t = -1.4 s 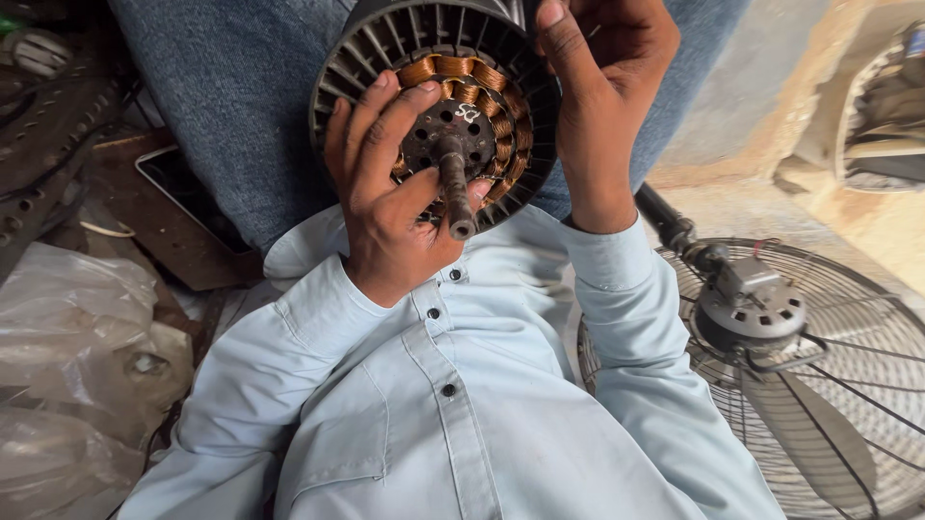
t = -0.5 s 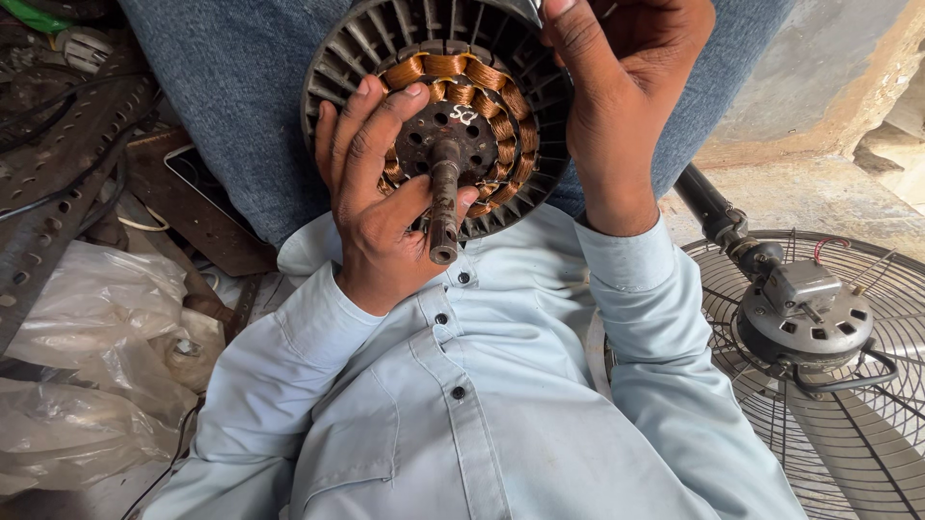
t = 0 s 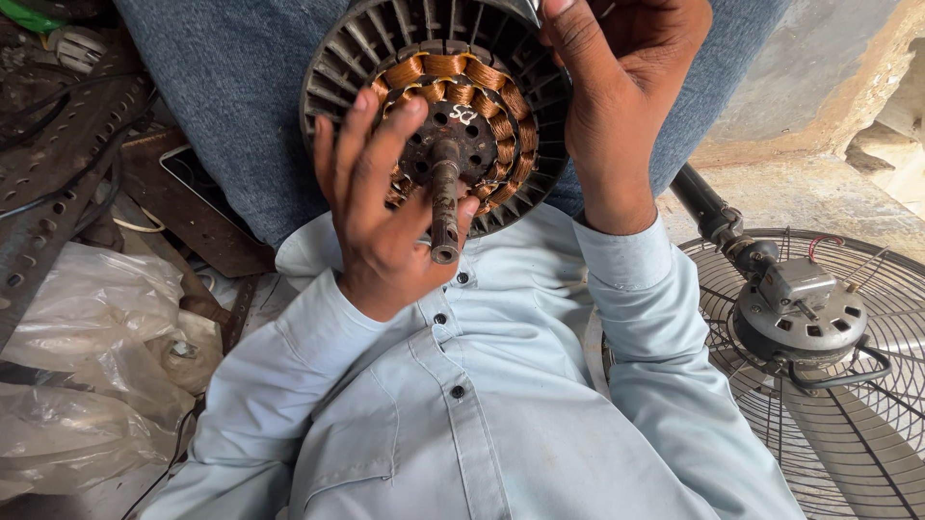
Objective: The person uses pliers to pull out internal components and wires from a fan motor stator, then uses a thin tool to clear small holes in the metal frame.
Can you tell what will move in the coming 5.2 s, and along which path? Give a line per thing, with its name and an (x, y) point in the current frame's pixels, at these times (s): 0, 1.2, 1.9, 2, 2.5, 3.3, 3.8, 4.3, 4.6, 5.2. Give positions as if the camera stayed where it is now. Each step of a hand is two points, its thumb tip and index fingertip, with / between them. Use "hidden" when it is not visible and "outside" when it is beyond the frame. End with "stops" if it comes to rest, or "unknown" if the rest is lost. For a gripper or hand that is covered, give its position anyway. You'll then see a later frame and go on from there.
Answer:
copper-wound stator with shaft: (449, 140) (438, 146) (432, 153) (430, 155) (426, 171) (403, 178) (403, 180) (406, 177) stops
left hand: (475, 197)/(456, 182) (457, 187)/(457, 178) (458, 187)/(450, 192) (454, 194)/(443, 202) (420, 239)/(406, 222) (426, 260)/(416, 236) (430, 227)/(418, 227) (443, 237)/(432, 224) (448, 238)/(440, 226) (431, 227)/(428, 222)
right hand: outside (536, 1)/(557, 5) (477, 73)/(481, 71) (476, 76)/(478, 73) outside (453, 243)/(444, 228) (444, 249)/(445, 230) (466, 214)/(461, 193) (471, 241)/(467, 230) (452, 250)/(456, 231)

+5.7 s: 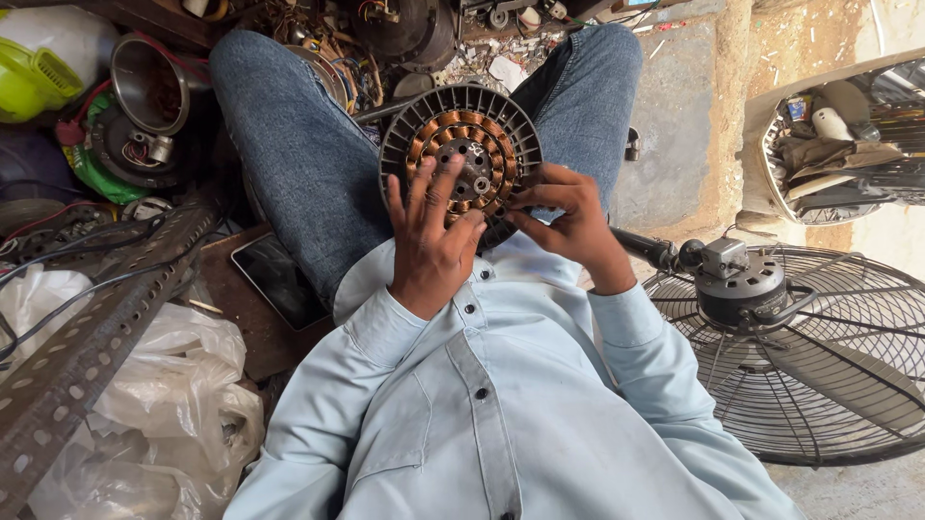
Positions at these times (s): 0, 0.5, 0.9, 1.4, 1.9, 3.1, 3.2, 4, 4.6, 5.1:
left hand: (479, 226)/(476, 214) (460, 213)/(457, 209) (495, 211)/(487, 171) (447, 212)/(415, 149) (299, 210)/(261, 155) (349, 274)/(343, 289) (250, 227)/(252, 217) (366, 330)/(421, 280) (375, 348)/(383, 296) (416, 308)/(368, 259)
right hand: (509, 217)/(512, 204) (535, 188)/(552, 190) (558, 183)/(586, 138) (607, 160)/(586, 168) (618, 181)/(594, 200) (714, 151)/(709, 134) (614, 203)/(576, 245) (596, 213)/(572, 215) (586, 235)/(577, 223) (561, 213)/(579, 154)

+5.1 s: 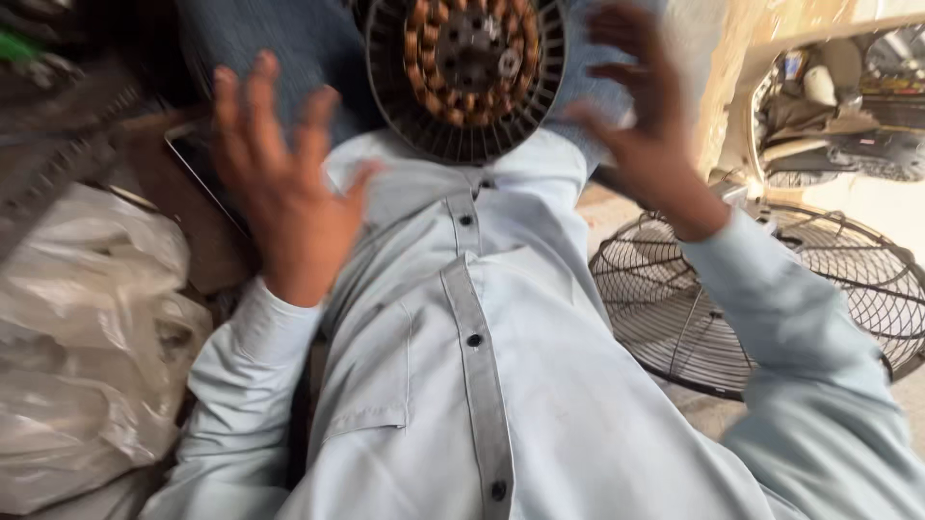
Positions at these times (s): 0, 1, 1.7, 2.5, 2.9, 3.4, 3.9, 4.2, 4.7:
left hand: (403, 202)/(346, 136) (276, 106)/(294, 75) (221, 159)/(210, 148) (221, 197)/(210, 184) (230, 199)/(218, 181) (214, 187)/(196, 173) outside outside outside

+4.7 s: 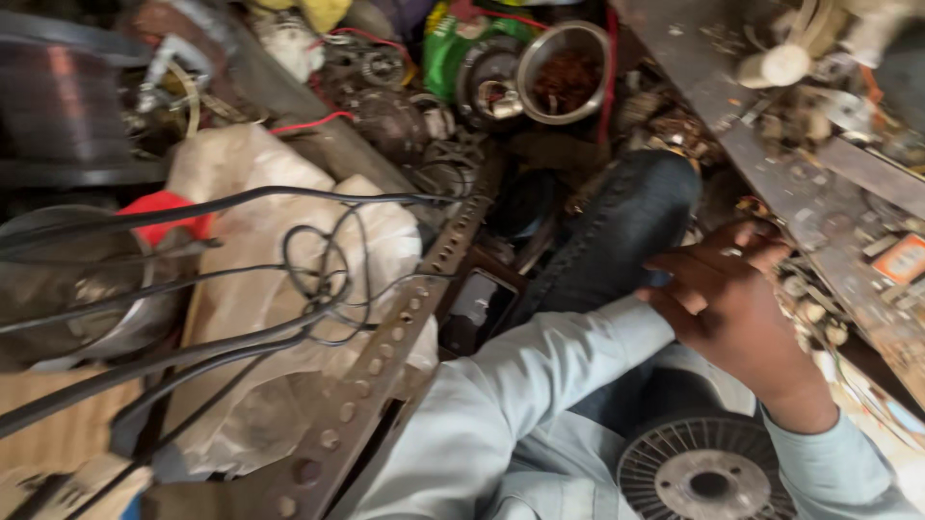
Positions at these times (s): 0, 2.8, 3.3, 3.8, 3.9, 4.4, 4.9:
dusty brown stator with shaft: hidden (399, 89) (458, 57) (595, 174) (659, 233) (802, 500) (726, 519)
left hand: (773, 253)/(772, 247) (375, 90)/(393, 73) (423, 59)/(449, 37) (561, 150)/(592, 141) (625, 209)/(656, 198) (776, 478)/(787, 454) (688, 470)/(700, 431)

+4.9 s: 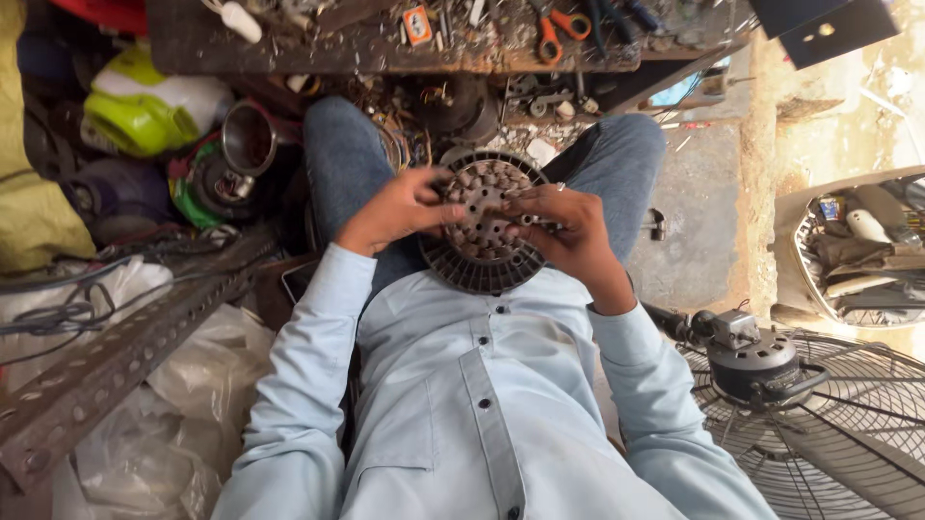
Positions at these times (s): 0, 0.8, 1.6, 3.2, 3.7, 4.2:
dusty brown stator with shaft: (488, 209) (484, 207) (474, 189) (480, 197) (485, 178) (455, 189)
dark-handled long-nose pliers: (604, 17) (604, 17) (604, 17) hidden hidden outside
left hand: (456, 214)/(457, 189) (455, 197)/(447, 168) (454, 225)/(439, 202) (492, 227)/(499, 201) (504, 240)/(508, 182) (460, 182)/(467, 218)
right hand: (507, 231)/(510, 206) (493, 232)/(505, 212) (498, 217)/(488, 195) unknown

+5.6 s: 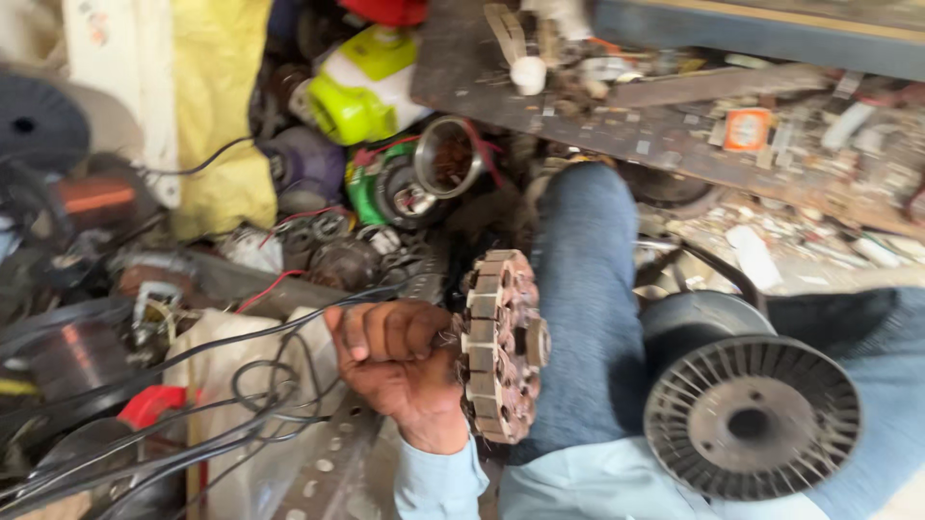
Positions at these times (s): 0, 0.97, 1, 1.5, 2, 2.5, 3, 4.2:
dusty brown stator with shaft: (502, 347) (859, 485) (859, 485) (830, 474) (782, 435) (778, 431) (786, 427) (785, 451)
dark-handled long-nose pliers: hidden outside outside (858, 519) (830, 497) (822, 461) outside outside
left hand: (332, 303)/(359, 354) outside outside outside/(886, 437) (760, 487)/(854, 431) (767, 486)/(840, 417) (785, 483)/(844, 406) outside/(865, 426)
right hand: (913, 441)/(914, 404) outside outside outside outside/(838, 515) (839, 472)/(860, 468) outside outside

